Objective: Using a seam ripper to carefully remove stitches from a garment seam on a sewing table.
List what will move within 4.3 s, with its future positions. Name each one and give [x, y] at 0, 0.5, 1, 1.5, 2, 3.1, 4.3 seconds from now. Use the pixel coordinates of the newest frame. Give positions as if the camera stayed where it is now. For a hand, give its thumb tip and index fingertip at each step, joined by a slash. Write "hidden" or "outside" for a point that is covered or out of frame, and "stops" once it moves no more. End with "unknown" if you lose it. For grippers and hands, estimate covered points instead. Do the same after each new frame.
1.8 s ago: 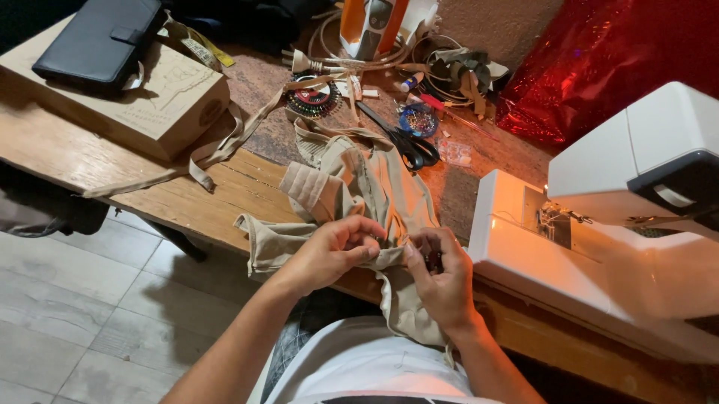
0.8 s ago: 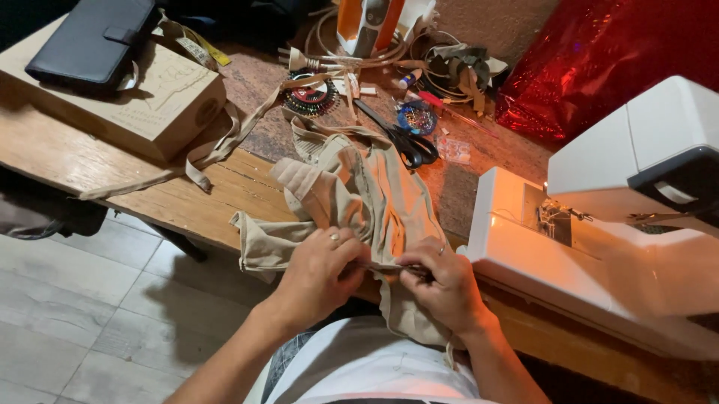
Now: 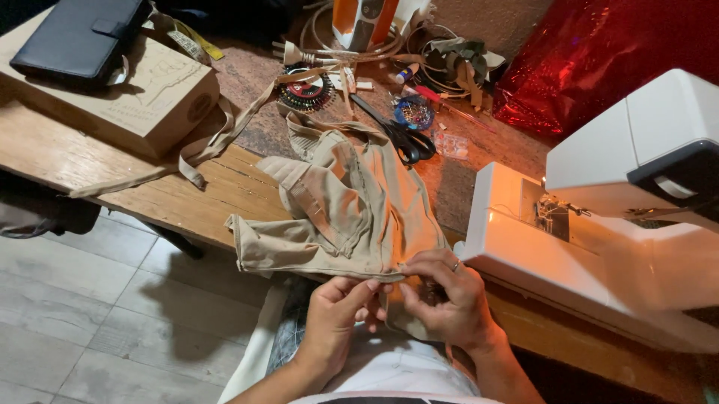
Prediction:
small dark thread snips: [425, 291] [412, 294] [407, 293] [411, 283] [415, 286] [422, 286] hidden
left hand: [376, 281]/[380, 286] [377, 284]/[379, 294] [379, 282]/[381, 292] [378, 283]/[377, 293] [377, 289]/[372, 295] [382, 285]/[382, 294] [374, 278]/[358, 291]
right hand: [403, 285]/[405, 271] [389, 284]/[398, 275] [388, 283]/[402, 284] [389, 294]/[388, 270] [390, 287]/[387, 294] [392, 283]/[392, 280] [409, 293]/[395, 282]

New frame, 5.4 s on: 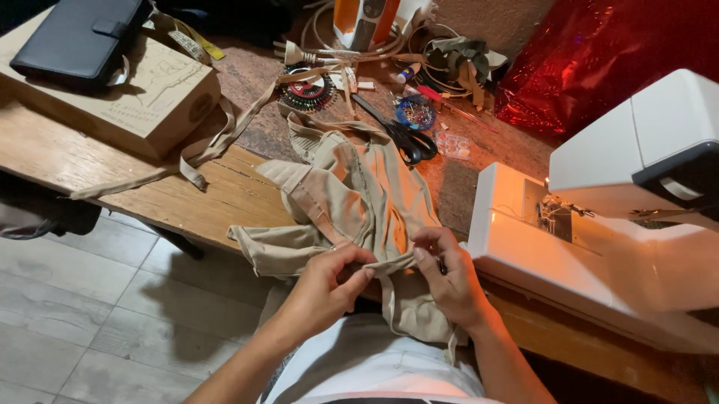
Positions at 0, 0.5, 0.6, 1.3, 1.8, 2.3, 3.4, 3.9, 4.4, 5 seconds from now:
small dark thread snips: [439, 264] [431, 282] [424, 287] [419, 282] [414, 294] [404, 299] [421, 268] [419, 265] [414, 277] [412, 274]
left hand: [373, 269]/[378, 272] [383, 262]/[388, 268] [383, 263]/[389, 271] [391, 270]/[390, 280] [383, 265]/[380, 274] [370, 262]/[375, 270] [358, 263]/[365, 264] [376, 271]/[382, 259] [377, 263]/[382, 266] [377, 266]/[378, 271]
right hand: [417, 251]/[413, 239] [402, 274]/[399, 266] [398, 277]/[396, 272] [397, 273]/[394, 271] [399, 289]/[394, 289] [389, 291]/[390, 291] [391, 261]/[390, 261] [386, 264]/[384, 261] [387, 271]/[386, 262] [392, 268]/[389, 266]

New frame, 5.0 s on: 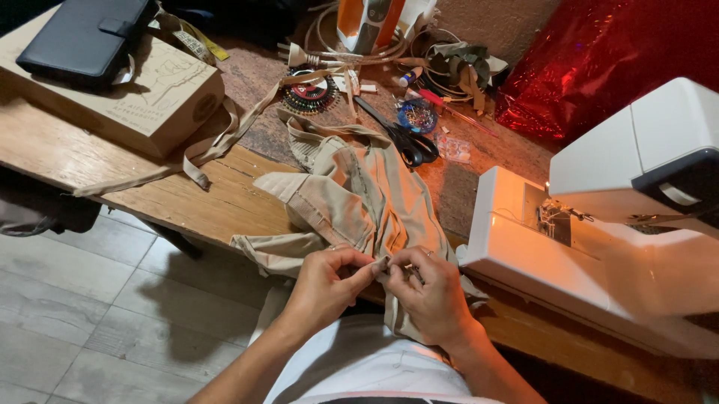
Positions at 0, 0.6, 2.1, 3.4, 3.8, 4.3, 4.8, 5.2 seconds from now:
small dark thread snips: [412, 276] [431, 270] [404, 280] [406, 271] [416, 269] [420, 292] [417, 308] [411, 310]
left hand: [378, 267]/[379, 273] [375, 263]/[371, 277] [377, 277]/[377, 270] [379, 293]/[379, 275] [370, 286]/[379, 278] [362, 297]/[370, 288] [376, 306]/[377, 306] [379, 307]/[379, 305]
right hand: [392, 270]/[390, 267] [404, 268]/[398, 273] [370, 299]/[382, 277] [375, 281]/[377, 287] [389, 276]/[388, 282] [392, 286]/[399, 284] [403, 309]/[408, 322] [396, 312]/[413, 333]

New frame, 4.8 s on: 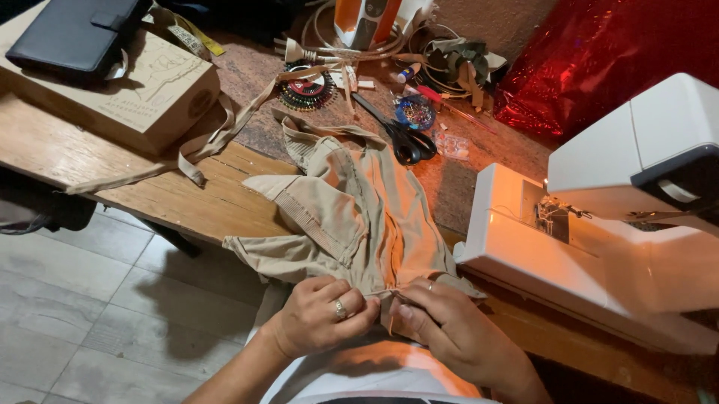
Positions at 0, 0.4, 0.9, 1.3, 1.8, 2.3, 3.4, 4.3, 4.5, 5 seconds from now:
small dark thread snips: [413, 307] [408, 309] [405, 306] [405, 305] [405, 305] [405, 302] [416, 294] [405, 309] [404, 305] [407, 292]
left hand: [373, 305]/[373, 305] [375, 306]/[375, 304] [373, 307]/[373, 303] [373, 307]/[373, 303] [372, 307]/[374, 303] [374, 305]/[376, 301] [371, 291]/[373, 285] [379, 278]/[377, 277] [383, 277]/[376, 278] [371, 266]/[366, 270]
right hand: [399, 308]/[404, 322] [392, 311]/[410, 332] [388, 308]/[401, 329] [388, 309]/[398, 330] [388, 308]/[402, 329] [389, 300]/[406, 323] [383, 304]/[381, 268] [395, 308]/[389, 308] [385, 307]/[380, 309] [389, 285]/[382, 286]

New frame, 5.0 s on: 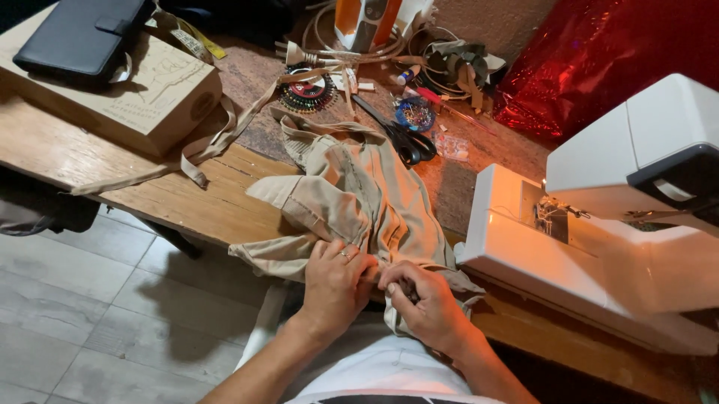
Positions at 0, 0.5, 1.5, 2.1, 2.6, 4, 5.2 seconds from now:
small dark thread snips: [408, 292] [428, 294] [408, 291] [421, 267] [414, 264] [407, 265] hidden
left hand: [372, 265]/[367, 270] [359, 259]/[366, 260] [358, 264]/[363, 263] [370, 266]/[369, 258] [352, 240]/[361, 241] [371, 239]/[358, 261] [371, 268]/[369, 266]
right hand: [390, 284]/[383, 285] [397, 294]/[401, 293] [380, 286]/[378, 282] [389, 265]/[390, 254] [388, 266]/[388, 240] [390, 252]/[384, 247] [386, 259]/[374, 262]

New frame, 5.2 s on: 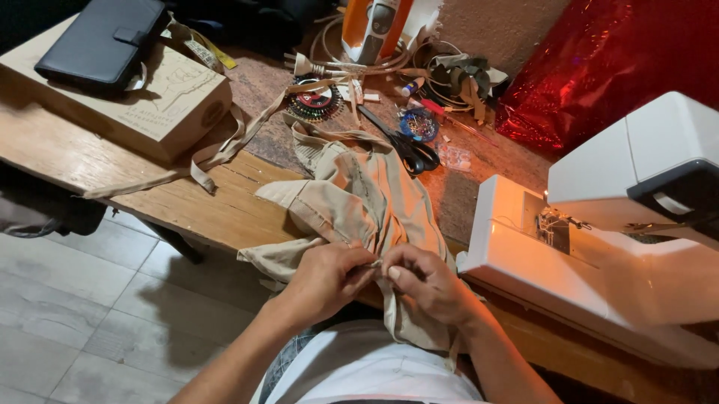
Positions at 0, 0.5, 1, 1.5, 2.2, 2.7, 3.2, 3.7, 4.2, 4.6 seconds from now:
beige garment: [366, 229] [368, 228] [372, 238] [370, 227] [371, 227] [373, 230] [373, 227] [379, 232] [391, 235] [410, 238]
small dark thread snips: hidden [435, 280] [487, 279] [453, 272] [420, 266] [438, 268] [394, 266] [491, 251] [503, 270] [514, 287]
left hand: [375, 275]/[373, 273] [353, 274]/[362, 252] [294, 298]/[324, 290] [359, 239]/[358, 223] [383, 268]/[373, 263] [332, 250]/[329, 255] [339, 260]/[352, 262] [297, 223]/[320, 206] [354, 244]/[364, 235] [408, 276]/[406, 279]
right hand: [390, 267]/[378, 269] [418, 274]/[414, 281] [479, 255]/[471, 258] [416, 251]/[408, 256] [404, 260]/[405, 263] [422, 260]/[418, 264] [360, 271]/[358, 257] [461, 246]/[459, 244] [490, 213]/[499, 216] [465, 291]/[463, 262]

